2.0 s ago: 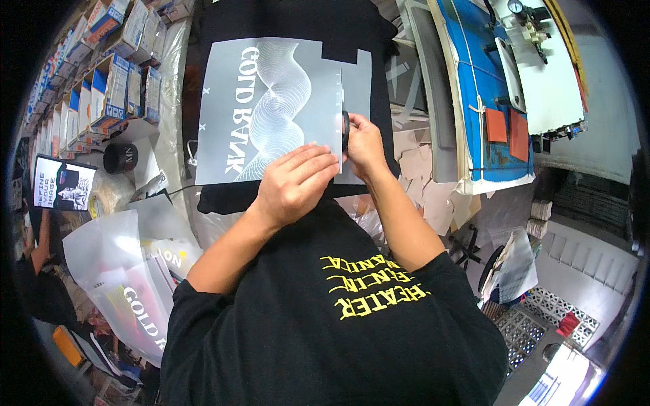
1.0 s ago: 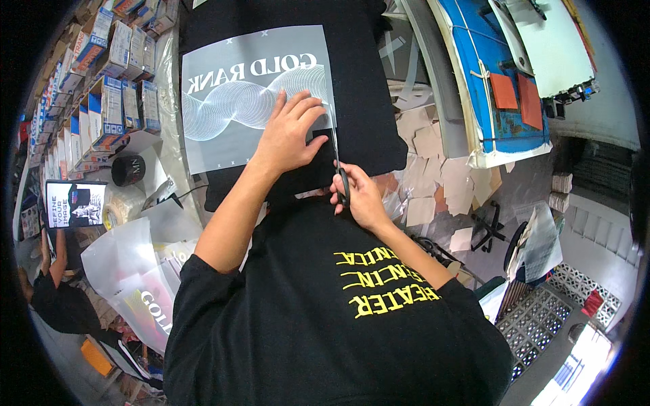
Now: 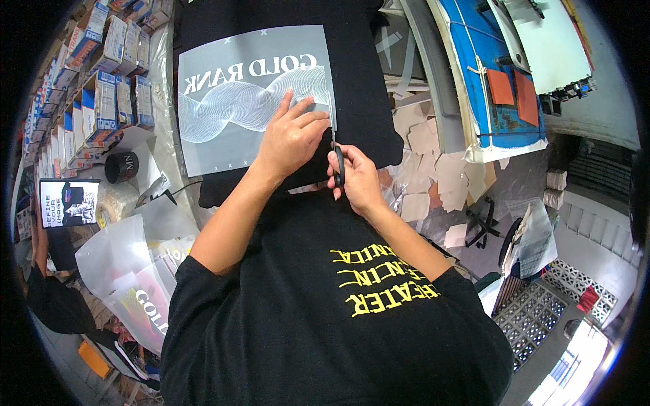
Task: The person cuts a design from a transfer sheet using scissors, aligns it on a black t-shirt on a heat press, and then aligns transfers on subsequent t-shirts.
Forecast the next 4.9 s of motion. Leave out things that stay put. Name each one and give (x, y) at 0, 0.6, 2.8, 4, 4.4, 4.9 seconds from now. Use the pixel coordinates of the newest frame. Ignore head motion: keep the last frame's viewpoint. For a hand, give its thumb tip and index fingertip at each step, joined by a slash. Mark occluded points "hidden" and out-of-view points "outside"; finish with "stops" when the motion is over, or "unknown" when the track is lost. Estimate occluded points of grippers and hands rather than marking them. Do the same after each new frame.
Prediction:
GOLD RANK transfer sheet: (255, 98) (256, 106) (268, 63) (269, 53) (272, 42) (274, 47)
left hand: (322, 128)/(325, 124) (324, 134)/(327, 127) (219, 105)/(222, 106) (247, 110)/(236, 83) (248, 84)/(238, 59) (289, 10)/outside
right hand: (329, 154)/(328, 148) (330, 141)/(328, 140) unknown

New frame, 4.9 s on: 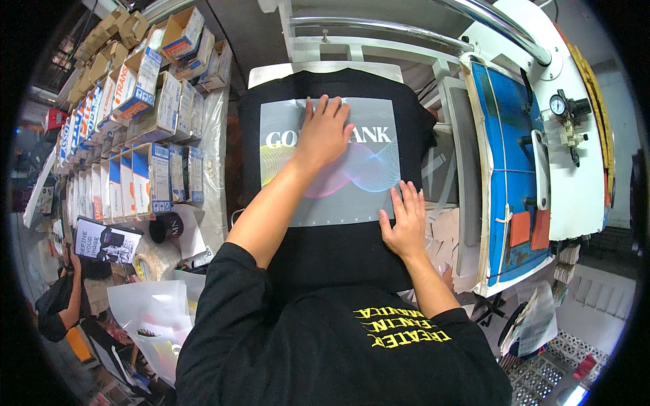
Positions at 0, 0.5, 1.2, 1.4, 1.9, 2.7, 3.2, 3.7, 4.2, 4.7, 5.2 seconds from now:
left hand: (349, 127)/(345, 105) (326, 118)/(320, 98) (283, 206)/(280, 190) (282, 205)/(280, 188) (283, 204)/(279, 186) (279, 204)/(277, 188) (280, 204)/(277, 188) (280, 205)/(278, 189) (277, 197)/(275, 184) (222, 157)/(244, 150) (197, 161)/(204, 152)
right hand: (383, 212)/(394, 189) (383, 211)/(394, 188) (385, 207)/(395, 188) (385, 205)/(395, 186) (385, 203)/(395, 185) (385, 205)/(394, 186) (397, 184)/(410, 167) (423, 180)/(436, 166) (398, 190)/(404, 180) (447, 149)/(429, 141) (448, 147)/(444, 136)

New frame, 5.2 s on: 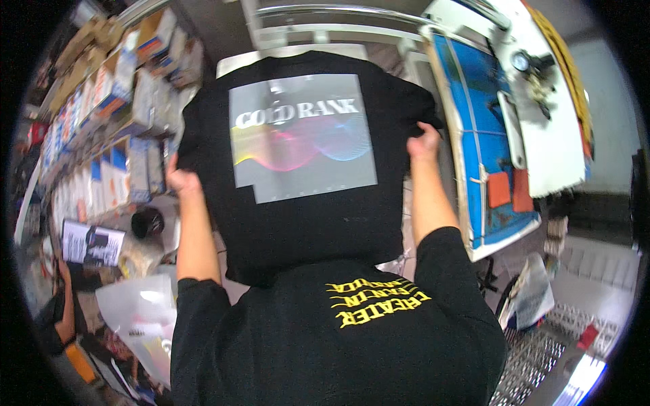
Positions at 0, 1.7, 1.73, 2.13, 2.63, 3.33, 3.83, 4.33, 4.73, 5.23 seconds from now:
left hand: (173, 153)/(180, 144) (239, 165)/(236, 162) (233, 160)/(230, 159) (199, 145)/(218, 137) (179, 155)/(184, 146) (217, 172)/(211, 163) unknown
right hand: (418, 120)/(414, 111) (363, 160)/(373, 144) (368, 154)/(378, 141) (408, 121)/(395, 118) (423, 116)/(415, 109) (396, 145)/(407, 137) (360, 170)/(367, 154) stops

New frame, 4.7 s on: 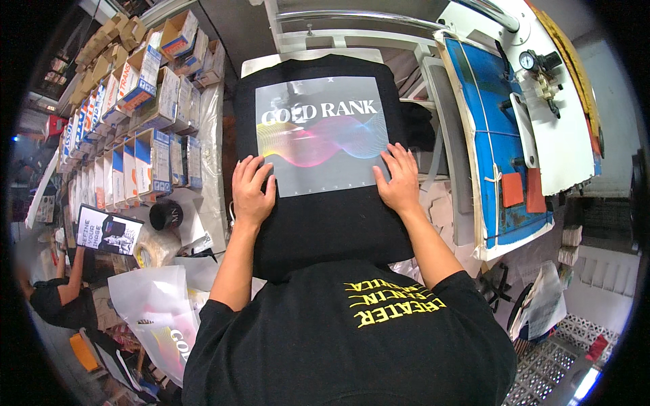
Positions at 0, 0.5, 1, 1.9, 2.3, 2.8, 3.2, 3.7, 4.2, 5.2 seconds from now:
black t-shirt: (326, 162) (326, 162) (324, 161) (326, 163) (324, 162) (323, 163) (324, 162) (305, 271) stops
blue and white heat press head: (522, 131) (522, 131) (522, 131) (522, 131) (522, 131) (522, 131) (522, 131) (522, 131) (521, 124) (405, 154)
left hand: (270, 177)/(269, 166) (271, 178)/(269, 166) (241, 146)/(253, 155) (196, 154)/(204, 145) (198, 153)/(203, 144) (216, 169)/(216, 162) (211, 166)/(210, 157) (265, 198)/(263, 184) (272, 195)/(267, 180) (237, 178)/(238, 171)
right hand: (377, 169)/(384, 154) (377, 169)/(385, 154) (410, 130)/(393, 139) (435, 120)/(427, 112) (437, 120)/(430, 112) (431, 144)/(430, 139) (432, 140)/(434, 133) (424, 188)/(431, 177) (552, 187)/(551, 193) (412, 222)/(509, 196)

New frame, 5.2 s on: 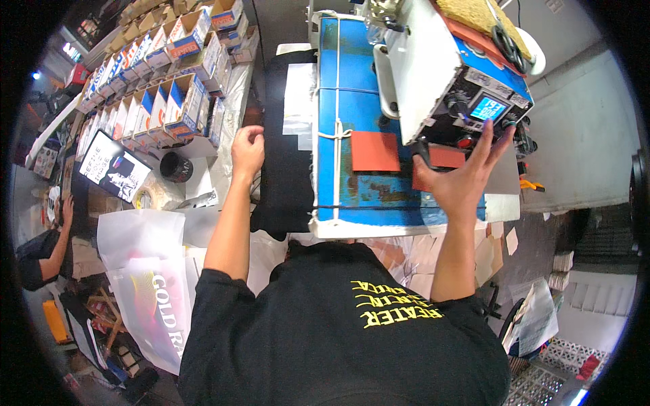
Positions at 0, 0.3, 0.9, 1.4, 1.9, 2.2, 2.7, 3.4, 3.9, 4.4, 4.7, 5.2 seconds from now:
blue and white heat press head: (411, 112) (357, 104) (350, 115) stops
left hand: (257, 136)/(258, 131) (229, 185)/(229, 179) (261, 253)/(258, 248) (299, 270)/(296, 275) (306, 318)/(306, 322) (302, 310)/(302, 313) (301, 303)/(300, 305) (350, 336)/(350, 334) (366, 345)/(365, 344) (353, 330)/(351, 330) (337, 301)/(334, 298) (317, 287)/(315, 287)
right hand: (419, 157)/(493, 117) (360, 152)/(432, 96) (358, 137)/(423, 89) (351, 166)/(359, 143) (348, 181)/(352, 150) (346, 189)/(350, 153) (337, 191)/(335, 155) (336, 137)/(345, 93) (345, 127)/(355, 91) (353, 153)/(362, 136) (353, 159)/(366, 144) (357, 163)/(370, 145)

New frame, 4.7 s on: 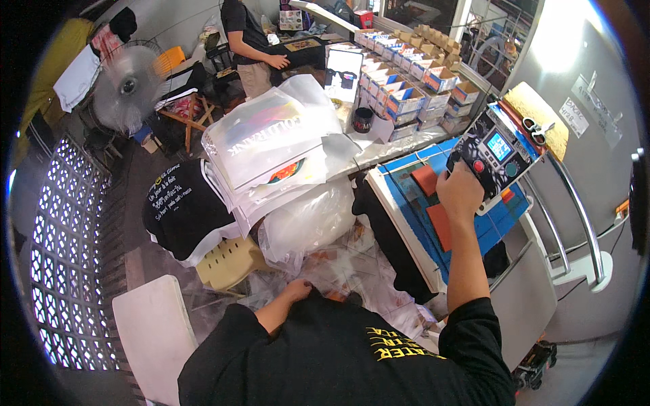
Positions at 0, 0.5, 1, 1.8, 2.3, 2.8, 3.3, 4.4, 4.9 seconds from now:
black t-shirt: (388, 241) (388, 241) (388, 241) (388, 241) (388, 241) (388, 241) (388, 241) (388, 241) (439, 201)
blue and white heat press head: (462, 183) (462, 183) (462, 183) (462, 183) (462, 183) (462, 183) (462, 183) (488, 187) (536, 262)
left hand: (309, 289)/(309, 289) (314, 270)/(312, 270) (334, 241)/(334, 242) (310, 261)/(304, 262) (320, 259)/(316, 261) (304, 271)/(299, 272) (311, 267)/(309, 266) (315, 233)/(317, 235) (354, 197)/(360, 194)
right hand: (447, 171)/(458, 173) (447, 172)/(459, 173) (458, 182)/(467, 183) (453, 177)/(466, 175) (450, 175)/(462, 173) (447, 173)/(457, 177) (447, 176)/(455, 183) (466, 224)/(472, 226) (519, 314)/(527, 316)

